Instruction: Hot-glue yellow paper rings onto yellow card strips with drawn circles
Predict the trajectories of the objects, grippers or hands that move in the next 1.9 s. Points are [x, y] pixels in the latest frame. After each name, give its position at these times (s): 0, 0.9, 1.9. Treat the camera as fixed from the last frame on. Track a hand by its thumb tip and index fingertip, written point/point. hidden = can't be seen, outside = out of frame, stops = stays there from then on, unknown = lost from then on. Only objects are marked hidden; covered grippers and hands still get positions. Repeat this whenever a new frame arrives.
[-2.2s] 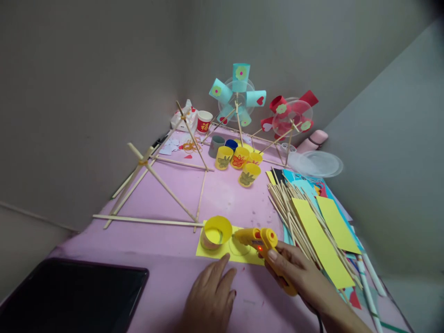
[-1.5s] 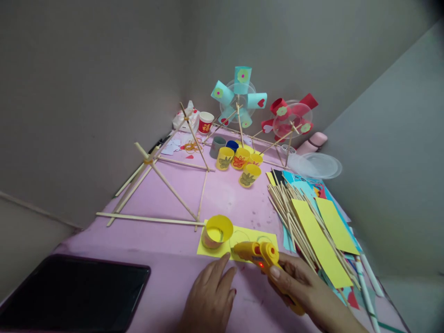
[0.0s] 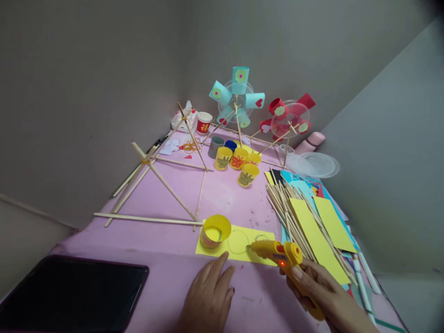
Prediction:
yellow hot glue gun: [286, 257] [282, 249] [261, 244]
right hand: [287, 266]/[284, 283] [283, 256]/[290, 280] [263, 252]/[265, 270]

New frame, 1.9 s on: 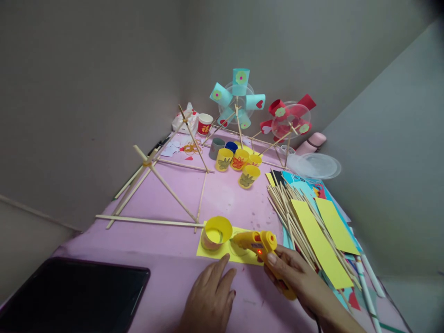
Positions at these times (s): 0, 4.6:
yellow hot glue gun: [263, 246] [361, 314]
yellow paper ring with gray-green decoration: [249, 177] [280, 266]
right hand: [264, 254]/[267, 272] [290, 262]/[281, 265]

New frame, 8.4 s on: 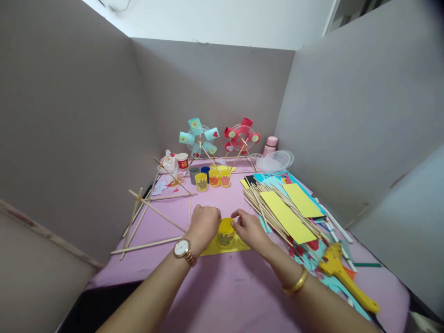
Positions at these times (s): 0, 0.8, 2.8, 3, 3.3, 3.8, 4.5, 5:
yellow hot glue gun: [334, 262] [334, 262] [388, 262] [387, 244] [281, 235] [258, 227] [259, 224] [265, 224]
left hand: [223, 222]/[217, 220] [239, 236]/[239, 213] unknown
right hand: [229, 220]/[231, 220] [255, 213]/[251, 216] [388, 272]/[381, 266] [372, 257]/[361, 254] [276, 244]/[278, 253] [254, 232]/[267, 249] [254, 231]/[268, 244] [260, 229]/[277, 242]

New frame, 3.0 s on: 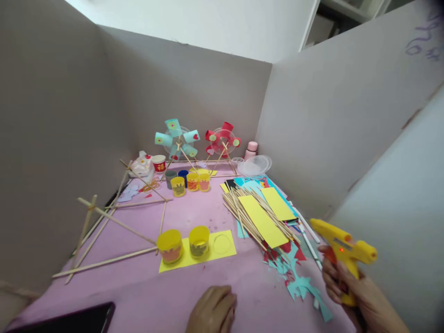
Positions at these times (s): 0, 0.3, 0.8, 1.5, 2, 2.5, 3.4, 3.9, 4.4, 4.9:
yellow hot glue gun: [345, 248] [254, 243] [234, 236] [235, 233] [241, 233] [247, 243] [233, 237] [234, 244] [240, 248] [247, 244]
right hand: [332, 261]/[325, 258] [247, 255]/[250, 263] [228, 242]/[241, 259] [228, 240]/[242, 254] [235, 238]/[251, 251] [240, 249]/[257, 263] [227, 244]/[236, 259] [228, 253]/[241, 266] [233, 257]/[246, 273] [240, 251]/[256, 265]

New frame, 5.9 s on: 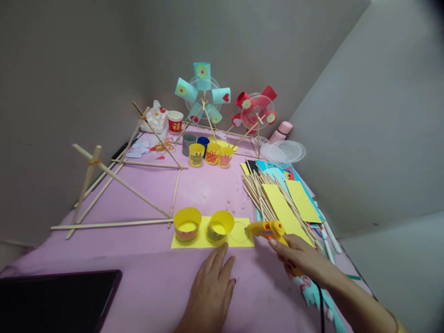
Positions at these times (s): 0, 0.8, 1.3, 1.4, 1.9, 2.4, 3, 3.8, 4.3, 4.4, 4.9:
yellow hot glue gun: [273, 232] [266, 245] [260, 229] [262, 227] [269, 227] [279, 243] [266, 243] [267, 225] [276, 239] [276, 242] [270, 245]
right hand: [267, 238]/[282, 255] [261, 254]/[274, 271] [255, 235]/[267, 254] [255, 233]/[269, 251] [263, 232]/[277, 251] [274, 249]/[288, 268] [260, 251]/[270, 267] [260, 231]/[274, 250] [269, 244]/[284, 264] [269, 247]/[284, 267] [265, 254]/[277, 272]

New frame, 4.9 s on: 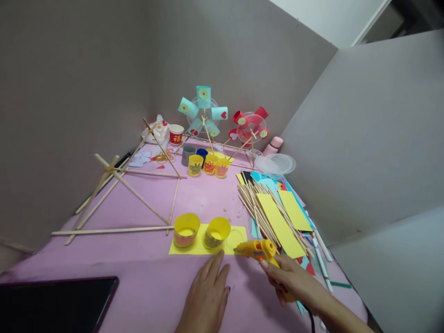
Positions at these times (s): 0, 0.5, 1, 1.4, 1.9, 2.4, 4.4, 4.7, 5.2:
yellow hot glue gun: [264, 251] [272, 244] [263, 232] [255, 235] [263, 250] [270, 239] hidden hidden hidden
right hand: [260, 259]/[271, 277] [266, 249]/[280, 270] [256, 235]/[269, 255] [249, 240]/[261, 260] [258, 257]/[271, 276] [264, 243]/[276, 264] [245, 191]/[245, 188] [233, 172]/[234, 167] [230, 164]/[231, 163]

